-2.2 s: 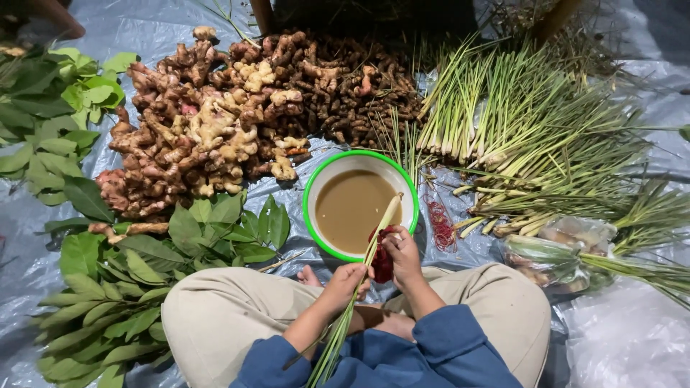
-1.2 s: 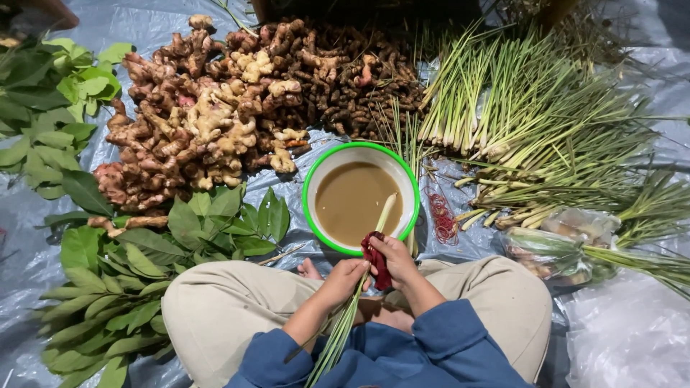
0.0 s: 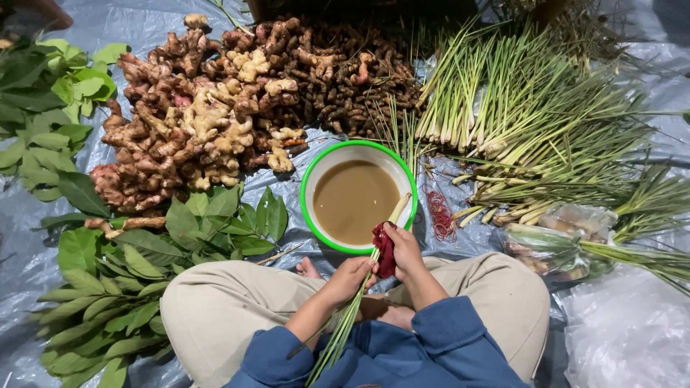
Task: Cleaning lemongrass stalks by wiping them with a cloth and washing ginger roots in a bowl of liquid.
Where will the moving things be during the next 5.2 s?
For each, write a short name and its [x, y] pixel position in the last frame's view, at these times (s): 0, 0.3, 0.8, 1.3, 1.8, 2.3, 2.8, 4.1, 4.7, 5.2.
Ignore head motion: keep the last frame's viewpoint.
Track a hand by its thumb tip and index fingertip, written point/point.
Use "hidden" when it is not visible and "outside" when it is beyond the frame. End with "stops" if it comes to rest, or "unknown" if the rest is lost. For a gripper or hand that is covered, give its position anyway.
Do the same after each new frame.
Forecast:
dark red cloth: [384, 249] [387, 249] [392, 245] [399, 242] [402, 240] [405, 238] [407, 237] [427, 234] [430, 229] [425, 227]
left hand: [371, 259]/[375, 273] [373, 262]/[377, 275] [376, 265]/[379, 280] [379, 268]/[381, 284] [380, 270]/[382, 286] [381, 271]/[382, 285] [382, 272]/[383, 286] [378, 275]/[380, 288] [373, 268]/[372, 281] [368, 264]/[369, 275]
right hand: [388, 223]/[382, 230] [392, 222]/[385, 229] [398, 218]/[390, 224] [406, 215]/[398, 220] [411, 214]/[402, 219] [415, 211]/[407, 218] [418, 210]/[410, 216] [424, 210]/[417, 222] [431, 207]/[427, 213] [427, 204]/[435, 196]

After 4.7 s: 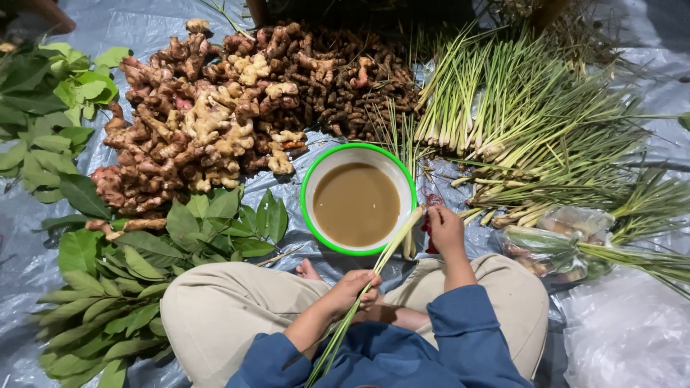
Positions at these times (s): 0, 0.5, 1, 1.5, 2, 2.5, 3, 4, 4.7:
dark red cloth: [429, 231] [424, 229] [418, 232] [419, 221] [423, 219] [422, 218] [422, 217] [386, 240] [379, 245]
left hand: [372, 270]/[372, 283] [367, 266]/[369, 277] [364, 263]/[367, 275] [364, 262]/[367, 274] [363, 262]/[367, 274] [364, 261]/[367, 274] [364, 261]/[368, 274] [376, 261]/[370, 265] [374, 255]/[376, 262]
right hand: [430, 209]/[426, 215] [427, 206]/[434, 198] [412, 226]/[432, 212] [414, 216]/[428, 200] [426, 208]/[445, 202] [418, 210]/[456, 186] [418, 212]/[450, 186] [405, 219]/[397, 219] [385, 226]/[377, 233]

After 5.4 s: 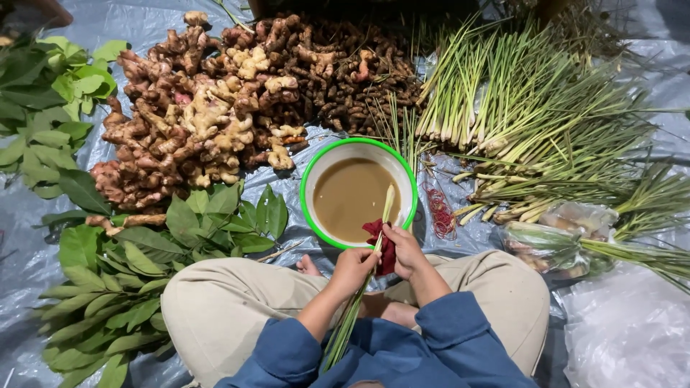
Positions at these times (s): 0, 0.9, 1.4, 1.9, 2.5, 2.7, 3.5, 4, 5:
lemongrass stalk: [363, 280] [372, 284] [375, 287] [378, 290] [379, 221] [367, 231] [331, 297] [338, 301] [340, 300]
dark red cloth: [382, 244] [394, 237] [400, 234] [404, 232] [437, 215] [418, 224] [374, 254] [383, 244] [393, 234]
left hand: [377, 257]/[379, 262] [384, 267]/[383, 279] [389, 272]/[388, 283] [390, 276]/[388, 288] [364, 247]/[383, 247] [366, 250]/[381, 251] [365, 245]/[362, 259] [374, 254]/[367, 265] [375, 256]/[367, 269]
right hand: [387, 224]/[381, 229] [400, 216]/[393, 218] [409, 214]/[402, 216] [413, 211]/[406, 214] [454, 198]/[442, 196] [431, 201]/[419, 201] [374, 230]/[371, 238] [388, 222]/[382, 226] [395, 216]/[388, 214]

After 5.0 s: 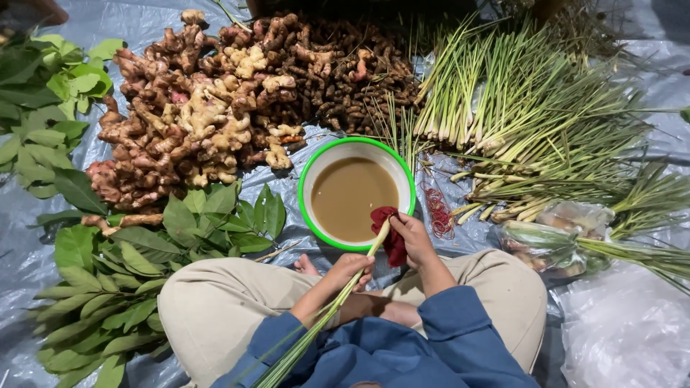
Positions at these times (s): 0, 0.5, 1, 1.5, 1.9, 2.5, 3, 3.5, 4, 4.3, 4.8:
lemongrass stalk: [337, 301] [324, 293] [284, 264] [297, 293] [291, 281] [280, 259] [310, 302] [284, 271] [284, 271] [288, 275] [288, 197]
dark red cloth: [391, 234] [396, 233] [385, 233] [384, 238] [384, 238] [381, 232] [382, 237] [385, 231] [381, 235] [384, 238] [381, 249]
left hand: [373, 256]/[365, 269] [362, 241]/[369, 263] [354, 242]/[356, 233] [361, 249]/[369, 249] [359, 246]/[365, 243] [347, 236]/[350, 231] [367, 251]/[371, 244] [349, 238]/[351, 229] [353, 240]/[355, 230] [359, 244]/[362, 235] [339, 219]/[343, 211]
right hand: [393, 216]/[385, 214] [402, 214]/[396, 214] [385, 220]/[384, 214] [384, 219]/[380, 217] [388, 218]/[380, 220] [375, 222]/[375, 220] [383, 219]/[379, 220] [398, 212]/[390, 209] [374, 225]/[375, 218] [380, 222]/[377, 223] [376, 236]/[376, 236]

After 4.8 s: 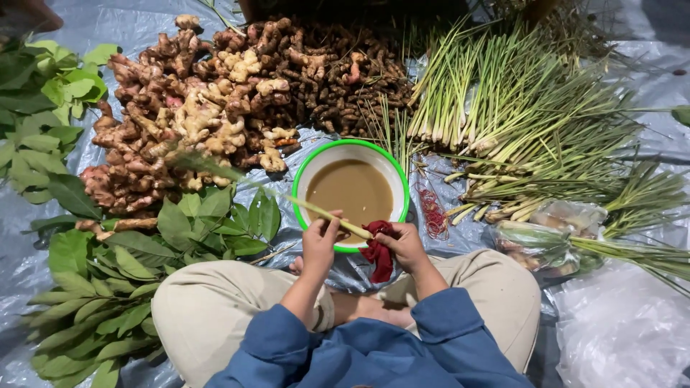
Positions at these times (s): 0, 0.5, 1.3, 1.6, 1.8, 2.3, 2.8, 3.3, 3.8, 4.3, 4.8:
lemongrass stalk: [286, 198] [439, 139] [420, 176] [414, 180] [410, 180] [416, 183] [399, 184] stops
dark red cloth: [378, 249] [452, 236] [476, 221] [477, 219] [473, 220] [471, 222] [423, 222] [405, 227] [409, 237] [412, 243] [417, 240]
left hand: [336, 219]/[340, 212] [438, 202]/[428, 205] [414, 214]/[415, 204] [411, 219]/[411, 216] [410, 223]/[409, 207] [416, 242]/[413, 234] [303, 223]/[291, 207] [287, 225]/[282, 220] [289, 221]/[285, 218] [274, 204]/[266, 201] [269, 176]/[257, 175]
right hand: [373, 236]/[373, 236] [435, 226]/[438, 222] [474, 204]/[474, 204] [471, 204]/[471, 203] [468, 204]/[468, 203] [467, 206]/[466, 207] [416, 209]/[417, 207] [400, 214]/[401, 209] [401, 224]/[404, 222] [402, 231]/[405, 228] [413, 227]/[413, 230]

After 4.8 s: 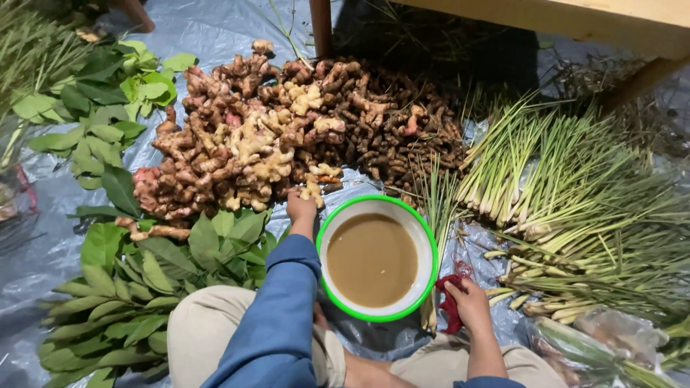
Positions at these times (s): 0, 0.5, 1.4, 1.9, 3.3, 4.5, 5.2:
dark red cloth: [451, 301] [451, 299] [428, 309] [418, 319] [407, 273] [391, 276] hidden
pale knobby ginger piece: [312, 192] [306, 187] [366, 285] [378, 300] [359, 273] stops
left hand: [311, 197]/[300, 193] [301, 186]/[300, 187] [358, 299]/[359, 278] [372, 314]/[373, 298] [351, 279]/[348, 265] stops
right hand: [448, 286]/[448, 288] [449, 284]/[446, 285] [410, 296]/[418, 281] [398, 308]/[399, 298] [398, 286]/[405, 267] [383, 281]/[388, 273] [390, 268]/[398, 288]

